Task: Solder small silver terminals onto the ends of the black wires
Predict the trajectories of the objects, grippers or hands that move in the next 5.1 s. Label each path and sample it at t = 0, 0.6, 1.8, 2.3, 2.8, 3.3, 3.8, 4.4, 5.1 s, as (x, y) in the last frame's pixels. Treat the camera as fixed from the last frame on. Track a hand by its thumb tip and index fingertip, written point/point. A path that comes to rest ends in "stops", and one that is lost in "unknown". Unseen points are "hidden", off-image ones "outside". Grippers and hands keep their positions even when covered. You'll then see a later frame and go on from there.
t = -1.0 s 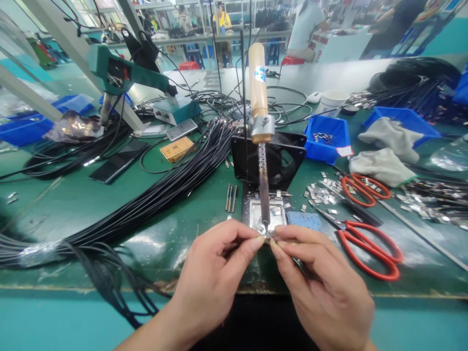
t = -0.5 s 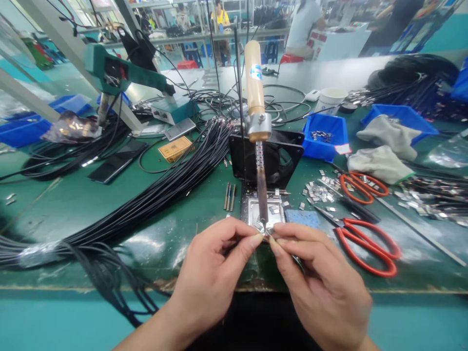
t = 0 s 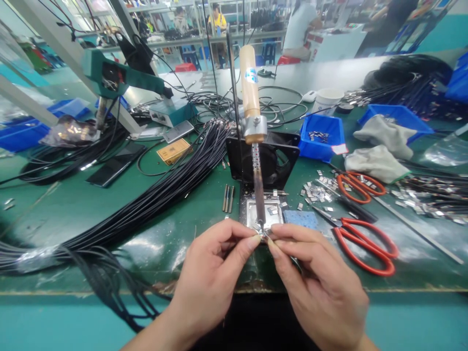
thin solder wire: hidden (293, 252) (291, 245) stops
left hand: (257, 237)/(261, 245) (259, 246)/(261, 256) (260, 235)/(261, 247) (261, 235)/(258, 246) (261, 235)/(257, 247) (263, 237)/(262, 253) (264, 234)/(262, 251) stops
right hand: (277, 249)/(273, 251) (277, 246)/(276, 252) (272, 233)/(275, 240) (272, 233)/(274, 242) (271, 231)/(274, 243) stops

